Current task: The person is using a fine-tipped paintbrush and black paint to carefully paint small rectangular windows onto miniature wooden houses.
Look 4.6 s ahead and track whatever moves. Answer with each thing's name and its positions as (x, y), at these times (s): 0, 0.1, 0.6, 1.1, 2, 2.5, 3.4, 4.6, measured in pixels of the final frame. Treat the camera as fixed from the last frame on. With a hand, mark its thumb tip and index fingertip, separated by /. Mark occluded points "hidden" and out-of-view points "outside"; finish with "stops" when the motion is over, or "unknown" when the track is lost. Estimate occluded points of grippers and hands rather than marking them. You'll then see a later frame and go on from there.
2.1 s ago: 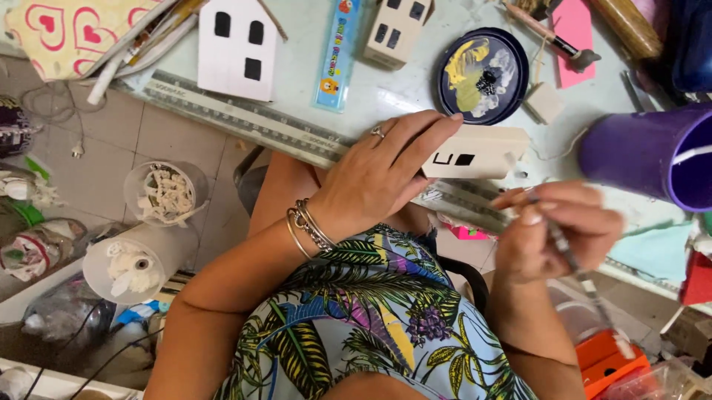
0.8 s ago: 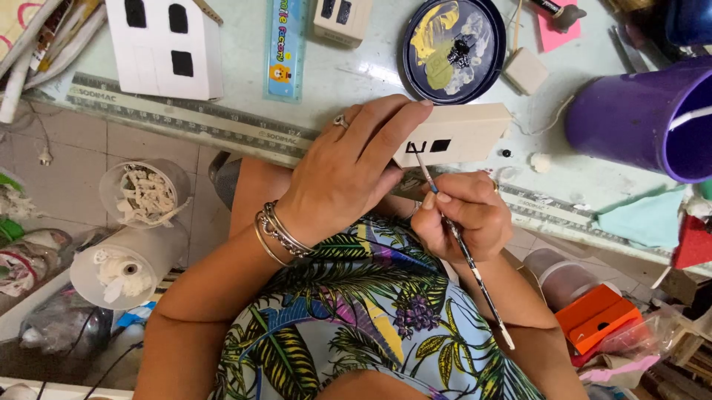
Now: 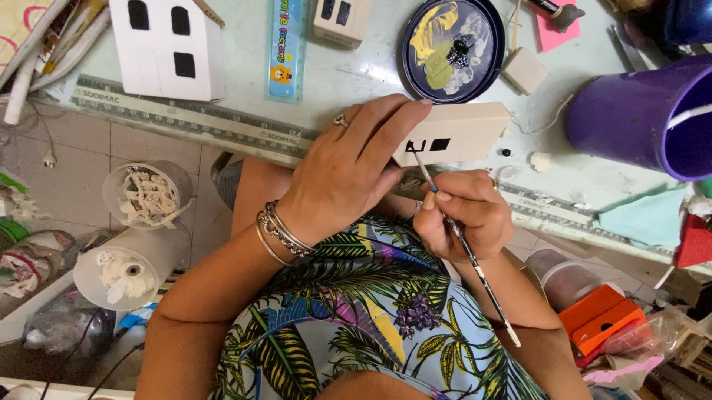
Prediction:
fine-tipped paintbrush: (465, 247) (466, 247) (472, 243) (473, 244) (486, 243) (477, 245) (481, 245) (486, 246)
right hand: (430, 195)/(442, 202) (430, 195)/(445, 204) (434, 193)/(445, 201) (434, 192)/(442, 196) (446, 190)/(474, 200) (437, 194)/(457, 198) (440, 191)/(456, 197) (445, 190)/(469, 199)

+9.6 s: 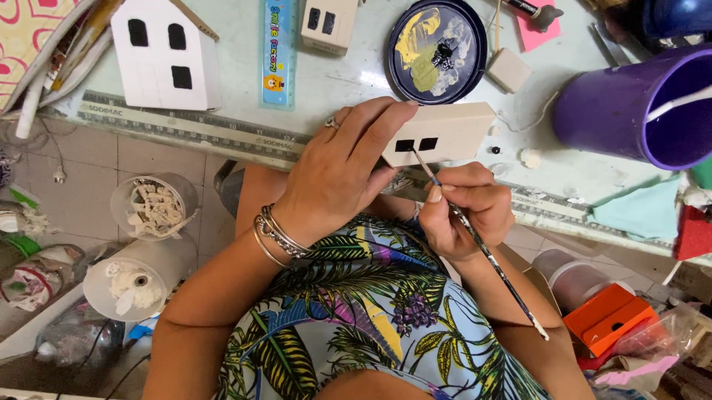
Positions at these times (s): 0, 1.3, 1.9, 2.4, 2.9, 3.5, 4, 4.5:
fine-tipped paintbrush: (479, 242) (480, 244) (478, 242) (476, 241) (477, 244) (513, 218) (504, 238) (506, 241)
narrow cream miniature wooden house: (436, 134) (435, 134) (436, 135) (436, 135) (436, 135) (405, 143) (401, 158) (401, 158)
left hand: (386, 166)/(408, 107) (388, 166)/(409, 108) (388, 165)/(408, 109) (389, 168)/(408, 109) (386, 165)/(409, 109) (383, 157)/(374, 83) (393, 213)/(404, 110) (400, 213)/(400, 119)
right hand: (436, 185)/(456, 197) (438, 191)/(455, 197) (436, 189)/(457, 195) (436, 187)/(443, 196) (436, 193)/(445, 201) (498, 173)/(498, 147) (460, 193)/(462, 191) (449, 186)/(479, 196)

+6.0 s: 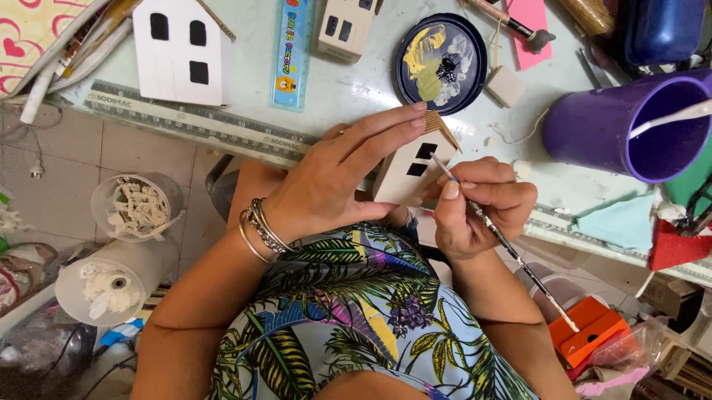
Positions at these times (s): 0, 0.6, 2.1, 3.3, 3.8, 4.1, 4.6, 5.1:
fine-tipped paintbrush: (503, 241) (503, 241) (506, 267) (541, 149) (544, 154) (510, 231) (497, 226) (490, 245)
narrow cream miniature wooden house: (415, 161) (414, 161) (416, 143) (399, 124) stops
left hand: (409, 213)/(419, 125) (411, 212)/(418, 124) (404, 198)/(410, 107) (400, 172)/(386, 85) (400, 170)/(384, 87) (394, 177)/(391, 88) (393, 179)/(395, 86) (387, 180)/(394, 85)
right hand: (452, 182)/(475, 193) (451, 181)/(475, 192) (459, 228)/(461, 228) (485, 106)/(489, 110) (497, 108)/(499, 110) (459, 195)/(469, 196) (443, 191)/(460, 190) (449, 206)/(453, 200)

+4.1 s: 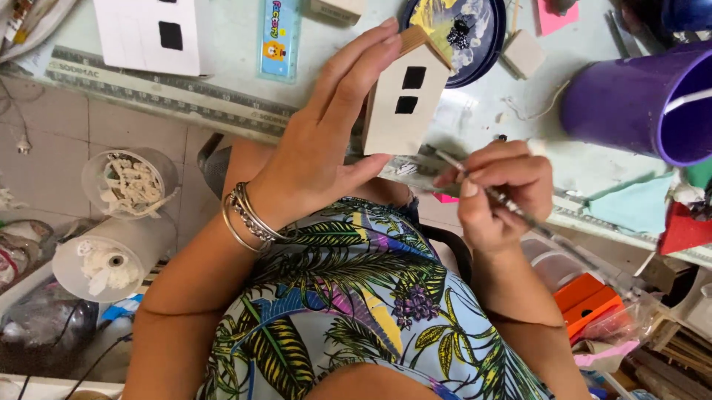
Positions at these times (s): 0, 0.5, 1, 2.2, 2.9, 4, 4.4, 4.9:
fine-tipped paintbrush: (527, 220) (512, 214) (503, 236) (467, 237) (446, 233) (442, 233) (445, 233) (447, 235)
right hand: (470, 179)/(481, 179) (452, 173)/(470, 172) (458, 190)/(462, 183) (413, 179)/(434, 189) (409, 168)/(431, 179) (405, 166)/(423, 180) (409, 167)/(428, 179) (409, 167)/(429, 182)

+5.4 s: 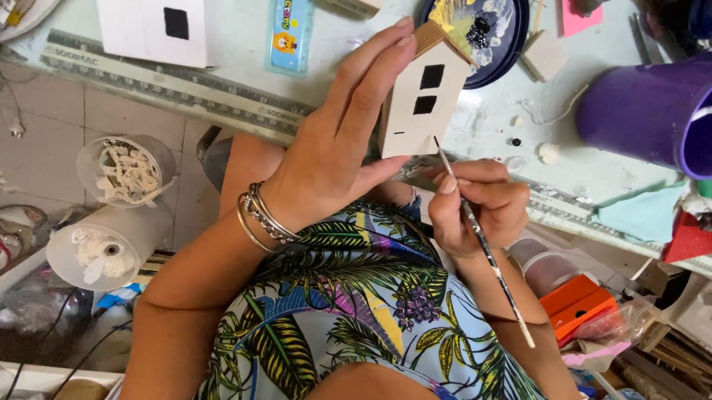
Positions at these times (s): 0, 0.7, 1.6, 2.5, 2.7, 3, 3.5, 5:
fine-tipped paintbrush: (483, 241) (474, 237) (477, 237) (487, 243) (483, 244) (477, 238) (453, 241) (452, 242)
left hand: (415, 159)/(407, 47) (412, 156)/(408, 45) (414, 154)/(406, 46) (413, 154)/(406, 46) (412, 159)/(406, 44) (414, 155)/(408, 43) (401, 154)/(405, 43) (390, 153)/(405, 43)
right hand: (447, 177)/(472, 194) (438, 175)/(460, 189) (445, 172)/(465, 190) (451, 180)/(477, 197) (446, 188)/(474, 197) (442, 175)/(464, 187) (412, 179)/(434, 191) (406, 175)/(426, 185)

